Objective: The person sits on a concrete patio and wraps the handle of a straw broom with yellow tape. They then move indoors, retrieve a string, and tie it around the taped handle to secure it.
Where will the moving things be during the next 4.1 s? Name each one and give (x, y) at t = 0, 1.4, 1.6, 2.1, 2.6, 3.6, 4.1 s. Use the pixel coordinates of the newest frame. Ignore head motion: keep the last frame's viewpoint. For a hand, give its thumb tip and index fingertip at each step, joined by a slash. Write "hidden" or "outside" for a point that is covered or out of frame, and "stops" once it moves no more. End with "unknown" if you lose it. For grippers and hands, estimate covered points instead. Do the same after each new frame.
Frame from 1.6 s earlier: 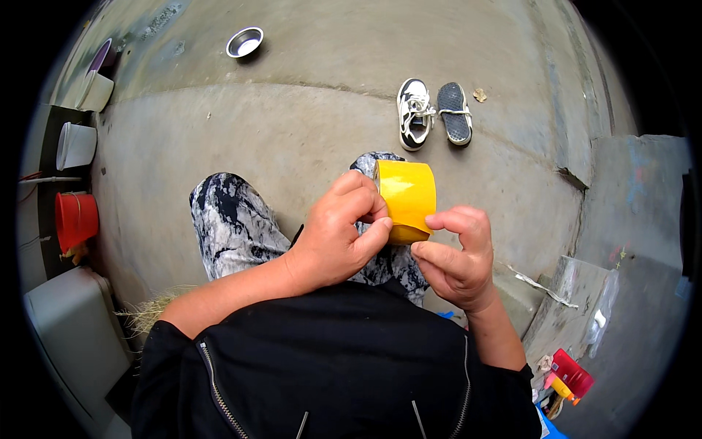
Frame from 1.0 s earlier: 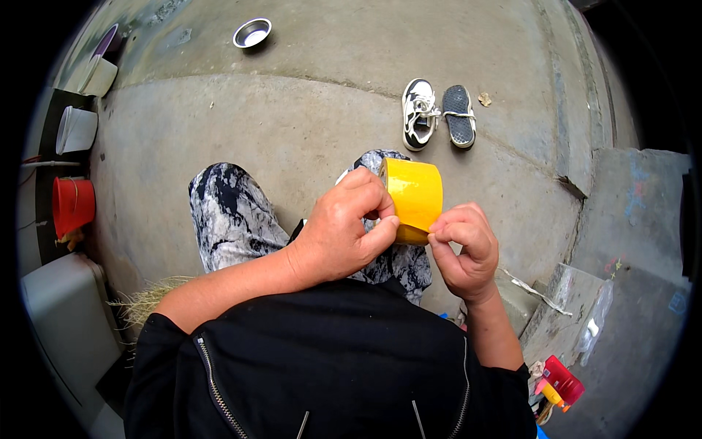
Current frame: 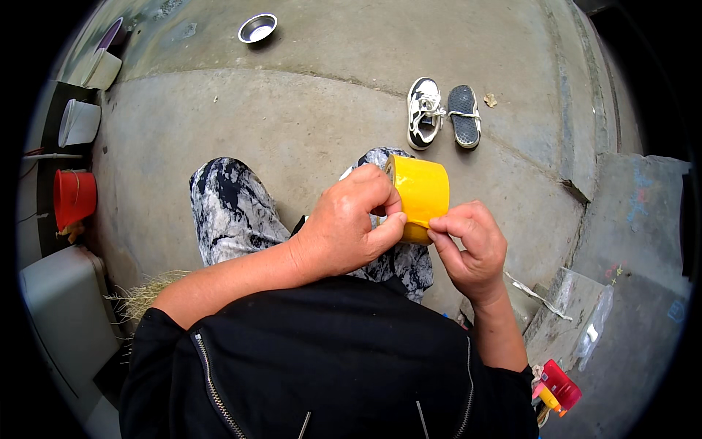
left hand: (393, 215)/(384, 213) (391, 225)/(401, 213) (389, 228)/(399, 215) (391, 233)/(400, 222) (390, 225)/(395, 214) (405, 223)/(384, 218) (393, 212)/(385, 220)

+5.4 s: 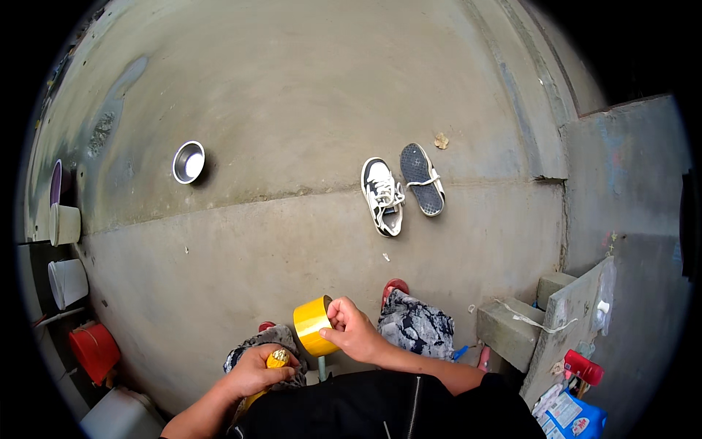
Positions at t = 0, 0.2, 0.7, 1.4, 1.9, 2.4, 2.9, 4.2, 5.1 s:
yellow tape roll: (315, 326) (317, 333) (418, 398) hidden hidden hidden hidden hidden hidden
straw broom with yellow taped handle: (267, 375) (255, 394) hidden hidden hidden hidden hidden hidden hidden
left hand: (294, 371)/(295, 363) (290, 385)/(294, 372) outside unknown
right hand: (321, 329)/(329, 315) (334, 336)/(341, 322) (429, 395)/(441, 377) unknown

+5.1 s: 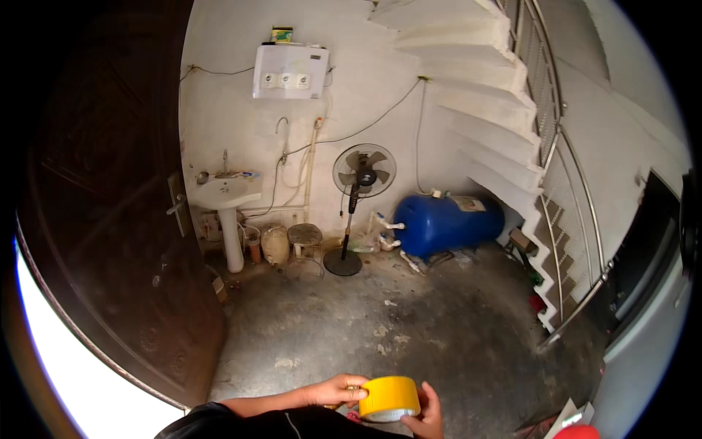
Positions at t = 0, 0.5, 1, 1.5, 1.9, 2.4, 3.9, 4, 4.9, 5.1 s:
yellow tape roll: (389, 398) (343, 241) (330, 177) (327, 127) (317, 57) (311, 30) hidden hidden hidden hidden
straw broom with yellow taped handle: (333, 404) (317, 266) (301, 193) (293, 172) (268, 162) hidden (291, 137) (293, 139) (307, 144) (313, 142)
left hand: (366, 393)/(372, 397) (322, 238)/(329, 245) (316, 173)/(325, 183) (293, 158)/(294, 164) (268, 149)/(269, 154) (252, 146)/(253, 149) (272, 124)/(280, 129) (274, 124)/(284, 129) (301, 131)/(301, 131) (285, 132)/(290, 133)
right hand: (401, 409)/(418, 386) (369, 263)/(368, 235) (346, 176)/(337, 174) (337, 130)/(334, 122) (320, 62)/(326, 58) (310, 31)/(320, 27) (286, 143)/(282, 135) (287, 148)/(284, 142) (298, 153)/(301, 152) (301, 145)/(302, 142)

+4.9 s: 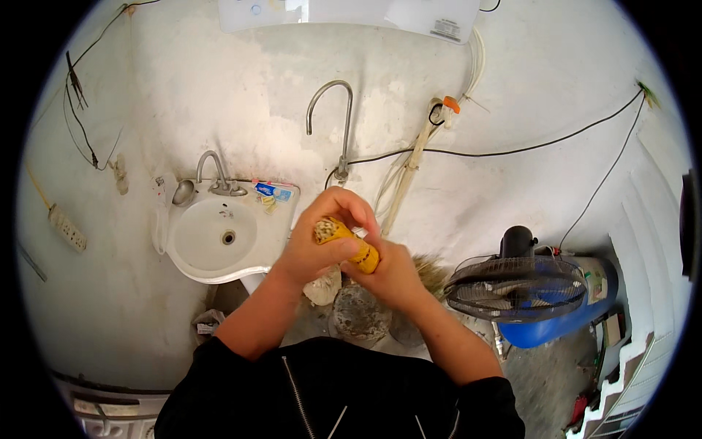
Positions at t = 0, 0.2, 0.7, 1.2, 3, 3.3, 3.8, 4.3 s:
straw broom with yellow taped handle: (384, 269) (410, 235) (431, 210) outside hidden hidden hidden hidden
left hand: (357, 238)/(359, 219) (283, 212)/(314, 196) (345, 310)/(360, 288) outside/(466, 423) outside outside outside outside
right hand: (348, 265)/(360, 254) (363, 232)/(370, 228) (376, 269)/(370, 245) (532, 428)/(520, 427) unknown

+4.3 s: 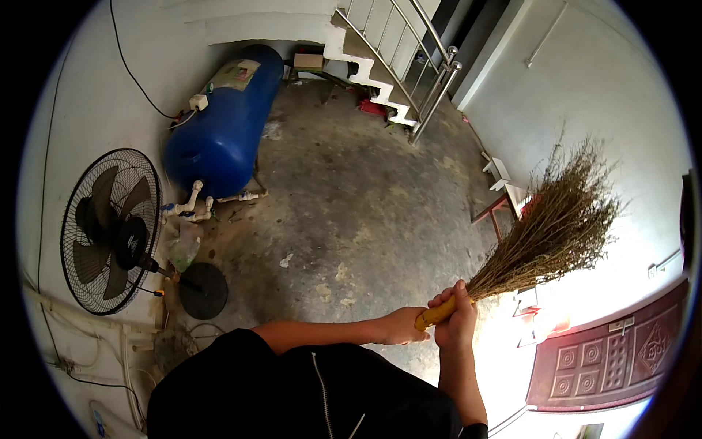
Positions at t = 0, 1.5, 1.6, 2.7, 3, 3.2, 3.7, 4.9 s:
straw broom with yellow taped handle: (513, 261) (499, 226) (501, 221) (441, 177) (414, 145) (399, 136) (393, 133) (374, 153)
left hand: (430, 338)/(429, 330) (442, 306)/(437, 301) (452, 301)/(446, 297) (448, 193)/(452, 183) (431, 159)/(436, 152) (425, 148)/(427, 143) (419, 130)/(419, 126) (391, 149)/(385, 152)
right hand: (460, 281)/(455, 287) (467, 247)/(458, 259) (477, 244)/(466, 255) (444, 186)/(433, 190) (416, 148)/(407, 152) (405, 140)/(398, 146) (398, 141)/(400, 151) (364, 122)/(366, 119)

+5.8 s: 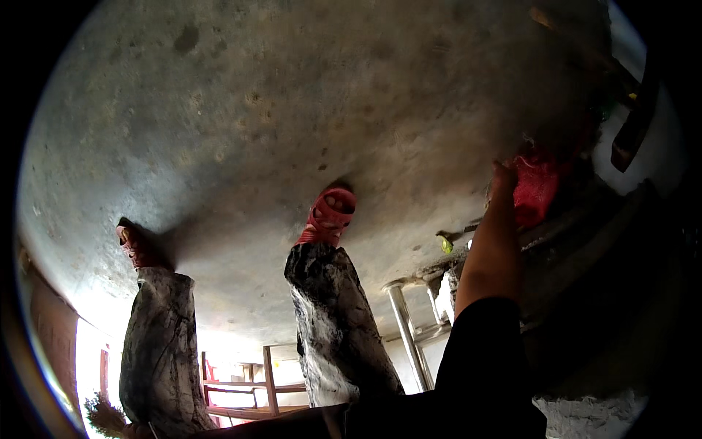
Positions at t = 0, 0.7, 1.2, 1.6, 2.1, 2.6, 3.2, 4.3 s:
straw broom with yellow taped handle: (113, 420) (109, 421) (114, 407) (125, 402) outside hidden hidden hidden
red mesh bag: (535, 189) (535, 189) (551, 273) hidden hidden hidden hidden hidden
left hand: (160, 422)/(147, 408) (161, 427)/(147, 412) (161, 428)/(150, 420) (170, 410)/(159, 403) outside/(145, 437) unknown
right hand: (494, 159)/(506, 158) (479, 156)/(488, 148) (365, 251)/(357, 222) unknown

